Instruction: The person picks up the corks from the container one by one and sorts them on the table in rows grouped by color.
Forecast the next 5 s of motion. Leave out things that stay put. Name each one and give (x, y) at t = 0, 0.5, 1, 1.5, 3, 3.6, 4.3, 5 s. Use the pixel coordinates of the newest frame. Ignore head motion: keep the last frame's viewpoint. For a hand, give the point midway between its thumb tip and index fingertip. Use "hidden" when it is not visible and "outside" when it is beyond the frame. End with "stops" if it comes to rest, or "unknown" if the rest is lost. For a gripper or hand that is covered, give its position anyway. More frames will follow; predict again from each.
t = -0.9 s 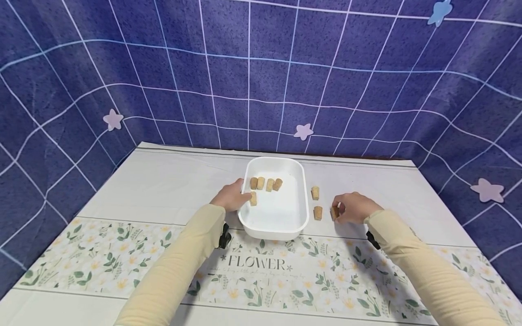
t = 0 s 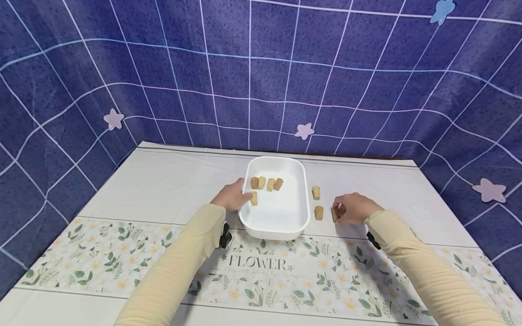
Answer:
right hand: (330, 219) (330, 220) (330, 219) (327, 208) (288, 181) (267, 184) (254, 191) (249, 197)

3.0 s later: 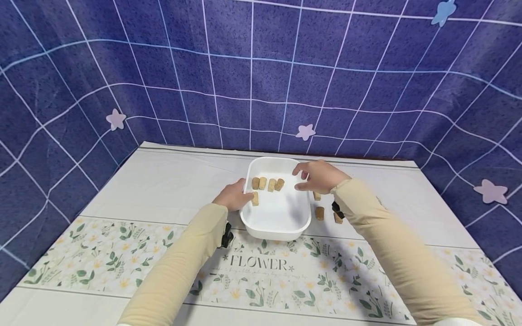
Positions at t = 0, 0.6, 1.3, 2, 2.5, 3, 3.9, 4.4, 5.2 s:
light tan cork: (255, 198) (255, 198) (255, 198) (255, 198) (256, 198) (256, 197) (263, 187) (269, 182) (285, 175)
right hand: (289, 181) (268, 184) (255, 192) (251, 197) (250, 198) (251, 199) (260, 192) (263, 186) (279, 178)

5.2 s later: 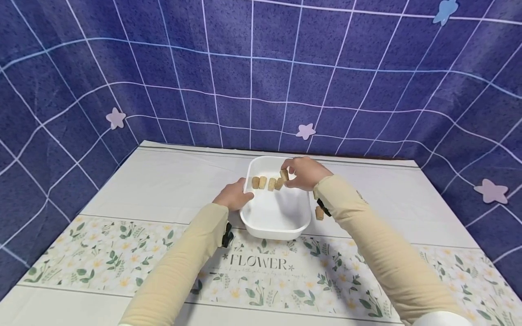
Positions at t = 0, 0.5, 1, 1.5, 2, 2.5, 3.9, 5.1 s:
light tan cork: (285, 175) (300, 174) (315, 178) (327, 185) (331, 191) (332, 194) stops
right hand: (278, 177) (295, 175) (309, 181) (321, 188) (327, 193) (328, 196) (328, 196) (322, 184)

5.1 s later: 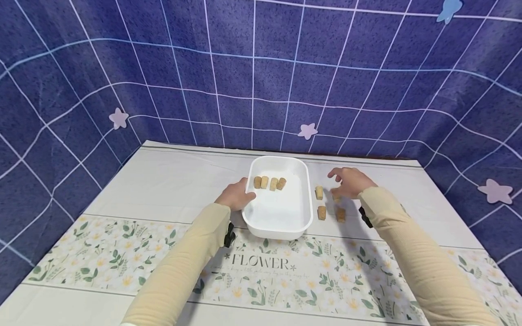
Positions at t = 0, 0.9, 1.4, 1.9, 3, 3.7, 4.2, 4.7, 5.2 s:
dark brown cork: (281, 183) (281, 183) (281, 183) (281, 183) (281, 183) (279, 185) (279, 183) (280, 175) (296, 170)
right hand: (324, 184) (307, 173) (291, 171) (280, 172) (276, 180) (277, 187) (276, 185) (277, 178) (292, 174)

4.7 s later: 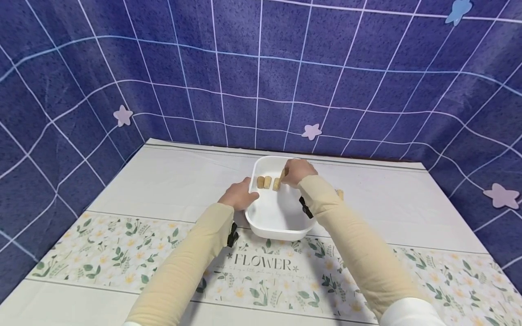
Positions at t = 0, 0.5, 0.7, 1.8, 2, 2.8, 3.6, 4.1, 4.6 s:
dark brown cork: (284, 175) (300, 171) (309, 172) (350, 193) (356, 199) (364, 216) stops
right hand: (281, 178) (296, 175) (303, 173) (345, 196) (350, 202) (361, 221) (362, 223) (356, 216) (340, 194)

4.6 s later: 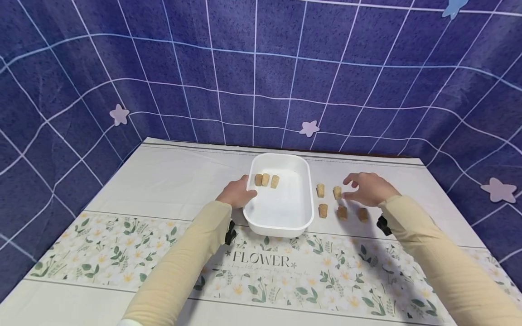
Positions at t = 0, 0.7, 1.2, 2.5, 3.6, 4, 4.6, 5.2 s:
light tan cork: (275, 181) (275, 181) (275, 181) (275, 181) (273, 181) (273, 181) (273, 178) (275, 170)
right hand: (337, 191) (309, 175) (292, 167) (268, 170) (270, 182) (270, 182) (270, 181) (271, 173)

